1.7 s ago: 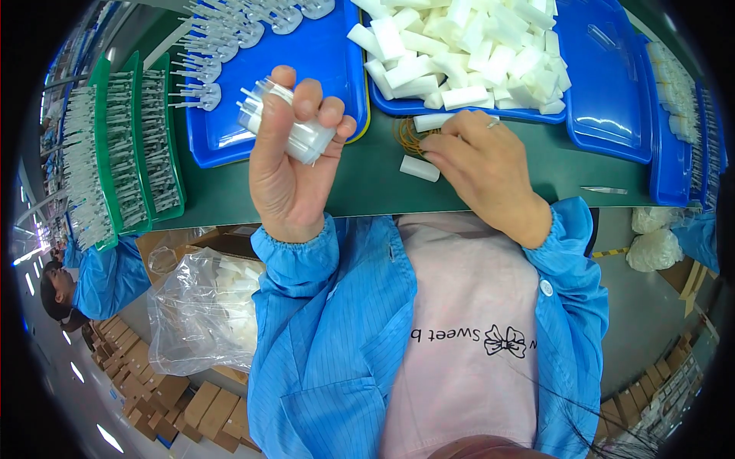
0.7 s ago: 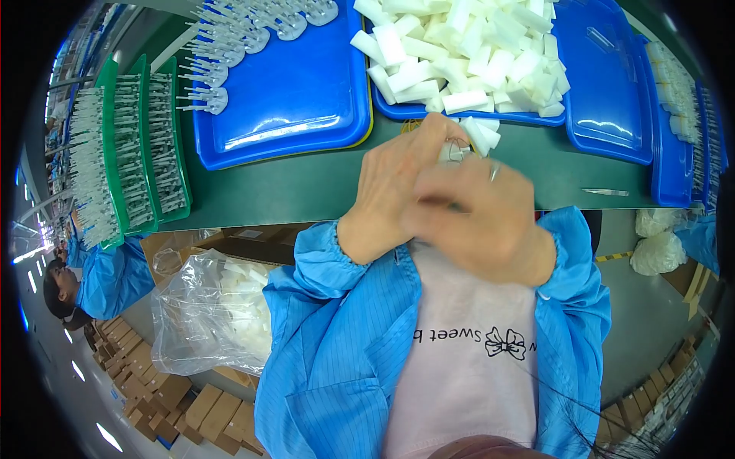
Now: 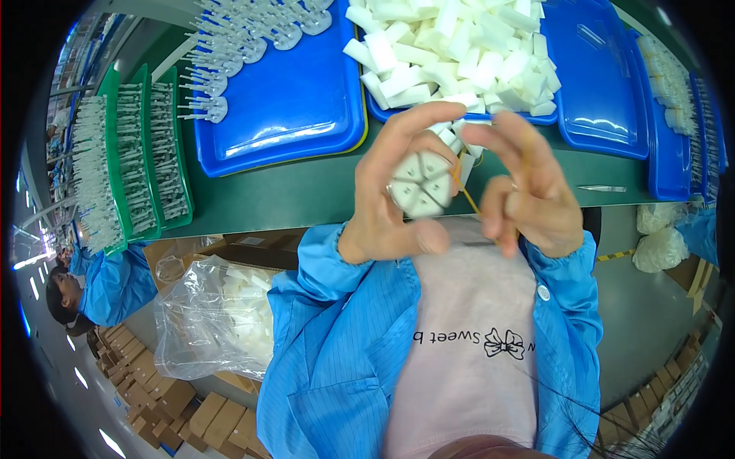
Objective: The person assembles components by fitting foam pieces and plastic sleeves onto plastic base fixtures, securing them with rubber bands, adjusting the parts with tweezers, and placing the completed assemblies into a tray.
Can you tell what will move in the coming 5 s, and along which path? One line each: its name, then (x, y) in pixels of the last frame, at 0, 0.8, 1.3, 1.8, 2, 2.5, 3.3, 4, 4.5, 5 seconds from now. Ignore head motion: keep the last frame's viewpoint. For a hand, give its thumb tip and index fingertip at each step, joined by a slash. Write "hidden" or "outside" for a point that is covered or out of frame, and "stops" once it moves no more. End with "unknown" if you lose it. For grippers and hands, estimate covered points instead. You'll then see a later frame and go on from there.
foam and clear sleeve assembly: (420, 184) (434, 194) (454, 173) (469, 190) (478, 193) (481, 197) (484, 201) (483, 200) (477, 191) (477, 191)
yellow rubber band: (469, 197) (459, 190) (454, 187) (470, 198) (475, 202) (476, 203) (479, 207) (478, 207) (472, 197) (472, 197)
metal tweezers: (603, 188) (603, 188) (603, 188) (624, 173) (647, 190) (606, 154) (601, 161) (623, 157) (604, 183) (617, 147)
left hand: (448, 239)/(453, 108) (410, 142)/(453, 191) (389, 99)/(492, 139) (484, 210)/(500, 164) (505, 235)/(506, 164) (509, 235)/(507, 172) (509, 232)/(502, 174) (508, 234)/(505, 176) (502, 226)/(501, 167) (504, 225)/(501, 164)
right hand: (522, 202)/(484, 114) (578, 182)/(584, 155) (611, 185)/(615, 172) (599, 168)/(596, 161) (608, 185)/(593, 174) (550, 167)/(534, 161) (534, 180)/(530, 176) (554, 177)/(544, 168) (525, 188)/(524, 181) (557, 165)/(542, 159)

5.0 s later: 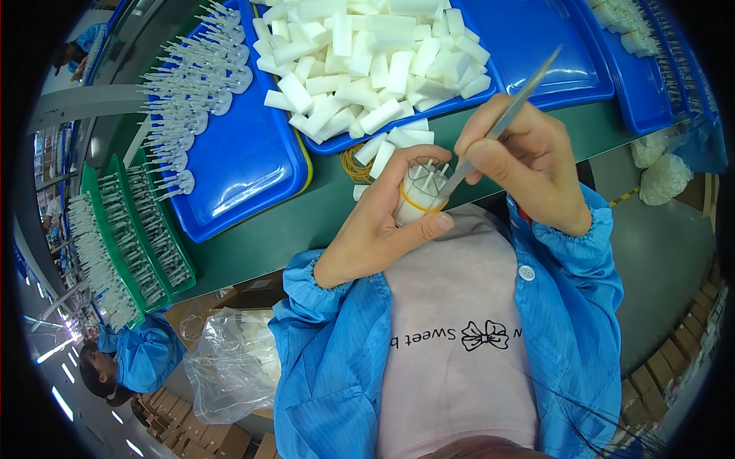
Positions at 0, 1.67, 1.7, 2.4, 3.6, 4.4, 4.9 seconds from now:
foam and clear sleeve assembly: (421, 196) (430, 194) (430, 196) (441, 190) (437, 197) (427, 201) (418, 198)
yellow rubber band: (418, 204) (432, 200) (432, 201) (438, 192) (437, 199) (425, 206) (418, 203)
metal tweezers: (502, 122) (521, 100) (521, 100) (512, 113) (508, 101) (517, 116) (561, 103)
left hand: (455, 223)/(443, 160) (413, 184)/(443, 150) (410, 181)/(442, 150) (434, 189)/(449, 153) (402, 162)/(459, 170) (401, 157)/(464, 177) (401, 156)/(463, 174)
right hand: (480, 151)/(469, 147) (498, 121)/(482, 111) (499, 121)/(483, 110) (473, 143)/(468, 137) (488, 124)/(473, 124) (494, 145)/(478, 136) (532, 124)/(520, 113)

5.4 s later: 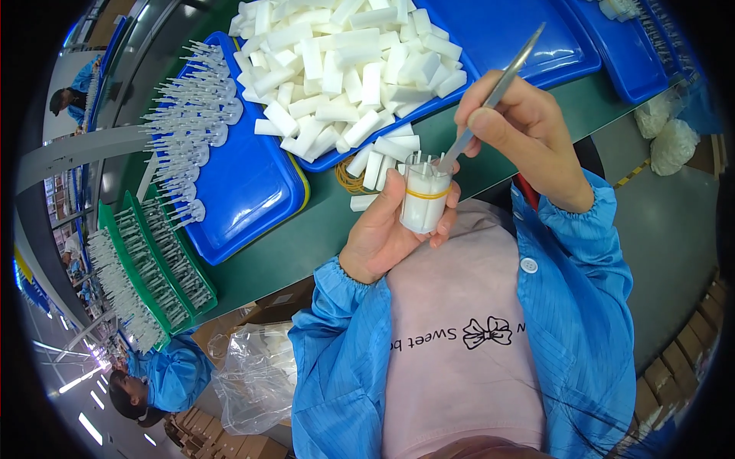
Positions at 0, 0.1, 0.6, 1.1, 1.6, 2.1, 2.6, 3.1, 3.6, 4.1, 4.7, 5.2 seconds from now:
foam and clear sleeve assembly: (425, 196) (426, 197) (422, 201) (418, 188) (421, 191) (430, 178) (442, 180) (441, 174) (444, 175) (459, 176) (458, 175) (464, 183)
yellow rubber band: (425, 195) (427, 196) (424, 201) (411, 185) (413, 181) (412, 179) (431, 185) (425, 173) (424, 175) (434, 176) (432, 173) (436, 180)
metal tweezers: (493, 98) (485, 99) (498, 113) (507, 129) (529, 121) stops
left hand: (376, 160)/(453, 164) (380, 164)/(455, 168) (383, 173)/(448, 169) (366, 157)/(437, 151) (366, 162)/(431, 149) (377, 168)/(424, 139) (419, 187)/(430, 144) (412, 179)/(425, 141) (413, 185)/(436, 146) (414, 181)/(437, 147) (415, 178)/(433, 142) (409, 180)/(441, 145)
right hand: (475, 119)/(459, 115) (469, 119)/(454, 118) (458, 150)/(457, 142) (530, 126)/(523, 119) (433, 241)/(417, 157) (437, 229)/(428, 180) (442, 223)/(416, 147) (446, 217)/(432, 135) (441, 219)/(426, 142) (444, 216)/(429, 142) (446, 219)/(427, 142) (446, 223)/(428, 142)

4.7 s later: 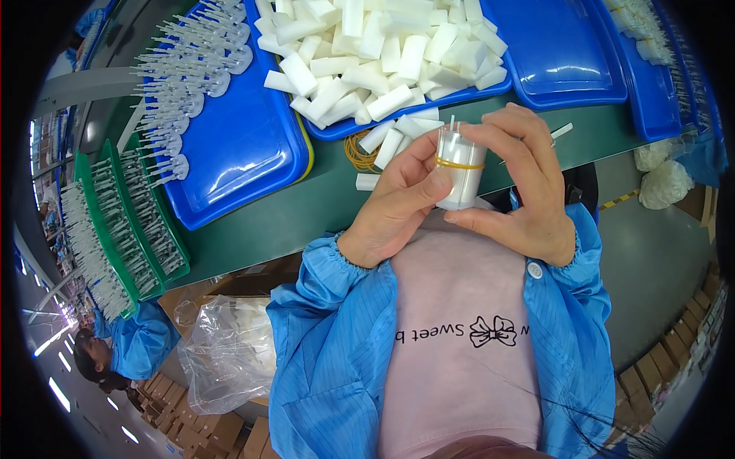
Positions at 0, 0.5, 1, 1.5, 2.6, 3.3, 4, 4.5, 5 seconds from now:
foam and clear sleeve assembly: (459, 168) (464, 177) (456, 171) (469, 179) (643, 50) (643, 50) (643, 50) (643, 50) hidden
yellow rubber band: (459, 165) (464, 173) (458, 169) (471, 183) hidden hidden hidden hidden hidden
clear plastic sleeves: hidden hidden hidden hidden outside outside outside (543, 31) (543, 31)
left hand: (444, 167)/(459, 132) (442, 169)/(468, 137) (446, 169)/(465, 145) (456, 188)/(467, 140) (401, 177)/(400, 157) (244, 174)/(243, 160) (254, 153)/(251, 144) (219, 177)/(218, 170) (236, 118)/(226, 88)
right hand: (463, 216)/(469, 133) (463, 219)/(473, 133) (462, 225)/(459, 140) (511, 228)/(495, 114) (645, 56)/(658, 65) outside outside outside outside

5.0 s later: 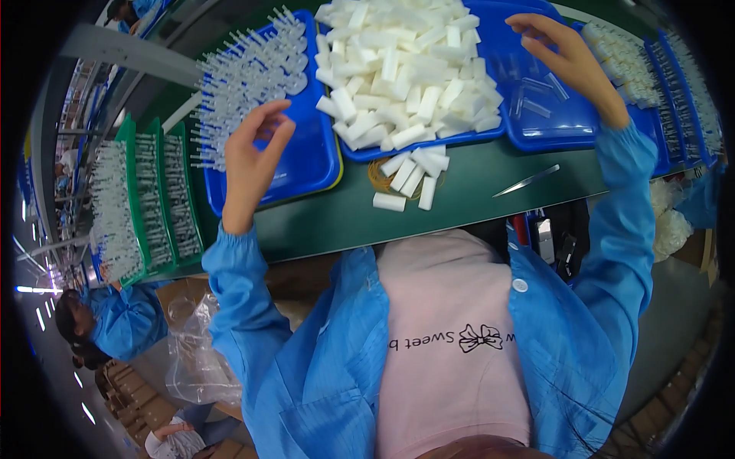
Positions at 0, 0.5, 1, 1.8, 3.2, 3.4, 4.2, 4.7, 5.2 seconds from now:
plastic base fixture with prongs: hidden hidden hidden (401, 241) (404, 236) (398, 233) (357, 204) (417, 234) (414, 223)
white foam piece: hidden hidden (449, 147) (452, 154) (429, 235) (409, 212) (374, 181) (442, 218) (437, 215)
white foam piece: hidden hidden hidden hidden hidden hidden (482, 151) (509, 148) (494, 153)
left hand: (289, 127)/(286, 102) (305, 79)/(292, 67) (256, 118)/(263, 105) (400, 254)/(397, 229) (410, 242)/(399, 232) (403, 237)/(390, 229) (360, 209)/(343, 188) (415, 236)/(419, 227) (405, 234)/(417, 228)
right hand: (528, 43)/(513, 25) (426, 174)/(436, 160) (452, 160)/(445, 133) (471, 145)/(458, 127) (450, 222)/(448, 210) (448, 209)/(442, 196) (480, 164)/(474, 141) (518, 145)/(498, 132) (500, 142)/(483, 147)

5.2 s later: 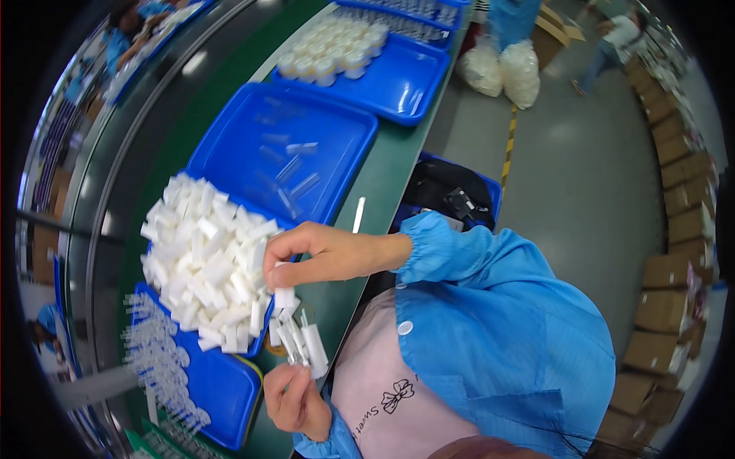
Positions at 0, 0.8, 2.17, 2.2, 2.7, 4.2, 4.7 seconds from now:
plastic base fixture with prongs: (307, 367) (301, 368) (282, 382) (286, 380) (315, 368) (264, 398) (268, 397)
white foam piece: (314, 348) (311, 353) (278, 354) (278, 353) hidden hidden hidden
white foam piece: (284, 290) (298, 316) (274, 362) (278, 362) (313, 343) hidden hidden
white foam piece: hidden hidden (295, 292) (295, 289) (290, 296) (245, 382) (248, 380)
left hand: (313, 376)/(308, 371) (300, 379)/(297, 371) (282, 387)/(270, 378) (286, 385)/(275, 376) (319, 375)/(308, 364) (261, 401)/(247, 398) (265, 400)/(251, 397)
right hand: (274, 285)/(278, 291) (296, 310)/(298, 317) (304, 291)/(292, 287) (303, 286)/(293, 281) (283, 279)/(282, 282) (306, 301)/(293, 302) (317, 298)/(303, 299)

